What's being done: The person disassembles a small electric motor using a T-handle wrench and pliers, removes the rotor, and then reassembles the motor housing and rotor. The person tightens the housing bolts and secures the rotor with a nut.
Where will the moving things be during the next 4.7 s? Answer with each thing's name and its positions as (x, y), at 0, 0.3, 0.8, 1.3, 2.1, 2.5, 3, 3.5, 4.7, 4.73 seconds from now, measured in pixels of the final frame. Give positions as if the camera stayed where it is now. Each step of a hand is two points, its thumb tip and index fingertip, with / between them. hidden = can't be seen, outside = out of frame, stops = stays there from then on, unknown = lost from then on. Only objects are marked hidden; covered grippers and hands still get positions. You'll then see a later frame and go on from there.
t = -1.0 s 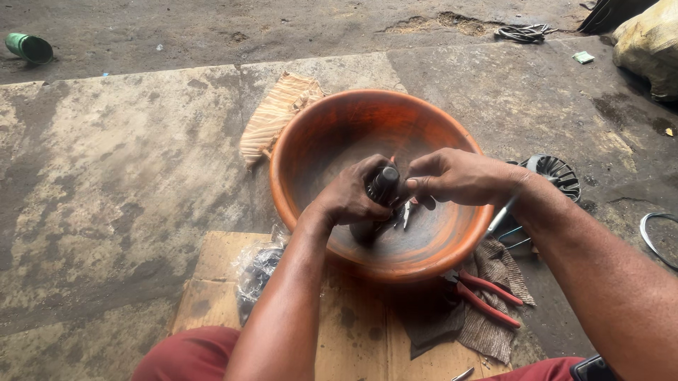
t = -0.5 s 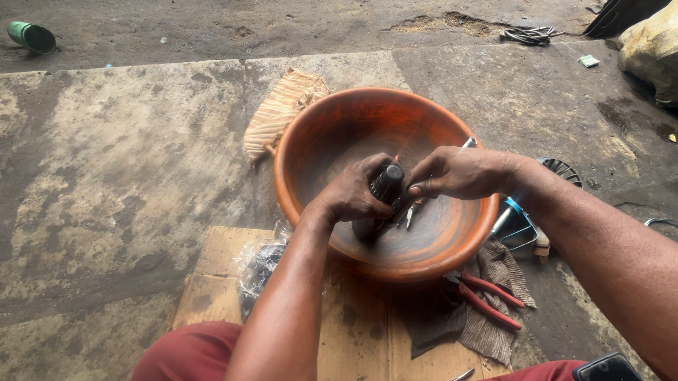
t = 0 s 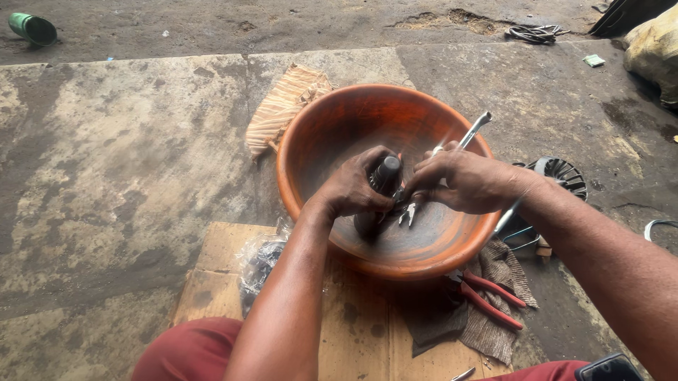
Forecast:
black cylindrical electric motor: (377, 196) (377, 198) (382, 199) (366, 191) (355, 174) (364, 179) (364, 185) (369, 186) (372, 192) (372, 192)
silver T-handle socket wrench: (456, 151) (446, 144) (468, 202) (459, 211) (384, 154) (409, 149) (411, 157) (412, 155) (436, 147) (436, 147)
left hand: (398, 208)/(399, 163) (396, 212)/(400, 167) (405, 210)/(398, 166) (379, 175)/(366, 153) (368, 149)/(358, 137) (391, 166)/(374, 142) (396, 178)/(379, 152) (391, 184)/(390, 159) (396, 198)/(399, 174) (396, 198)/(399, 174)
right hand: (419, 199)/(400, 199) (415, 205)/(402, 193) (413, 197)/(415, 195) (416, 204)/(411, 202) (384, 156)/(385, 151) (391, 159)/(394, 154) (398, 162)/(395, 158) (387, 169)/(394, 167) (415, 170)/(395, 166) (414, 171)/(395, 166)

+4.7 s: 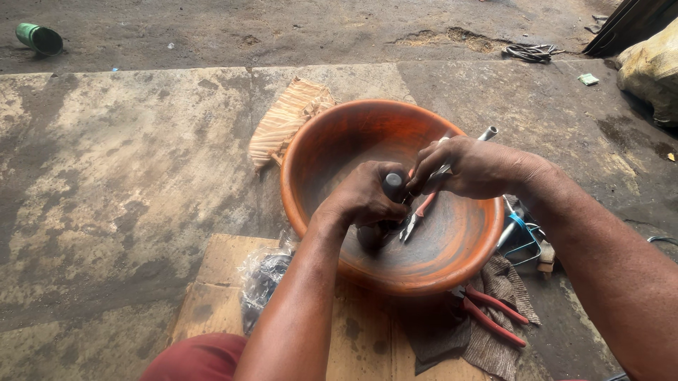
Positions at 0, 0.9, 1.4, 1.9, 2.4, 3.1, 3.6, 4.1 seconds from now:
black cylindrical electric motor: (381, 211) (380, 206) (385, 207) (388, 210) (378, 212) (384, 206) (394, 204) (378, 211)
silver T-handle socket wrench: (447, 167) (482, 205) (480, 209) (468, 206) (455, 180) (475, 199) (482, 213) (436, 213)
left hand: (406, 217)/(408, 193) (407, 215)/(394, 180) (415, 197)/(383, 175) (406, 222)/(388, 177) (394, 230)/(387, 178) (406, 220)/(393, 175) (426, 208)/(402, 172) (393, 215)/(381, 170)
right hand: (424, 190)/(405, 185) (412, 202)/(401, 192) (419, 198)/(413, 193) (425, 181)/(431, 181) (424, 208)/(405, 206) (421, 200)/(410, 184) (441, 195)/(430, 187) (405, 193)/(417, 194)

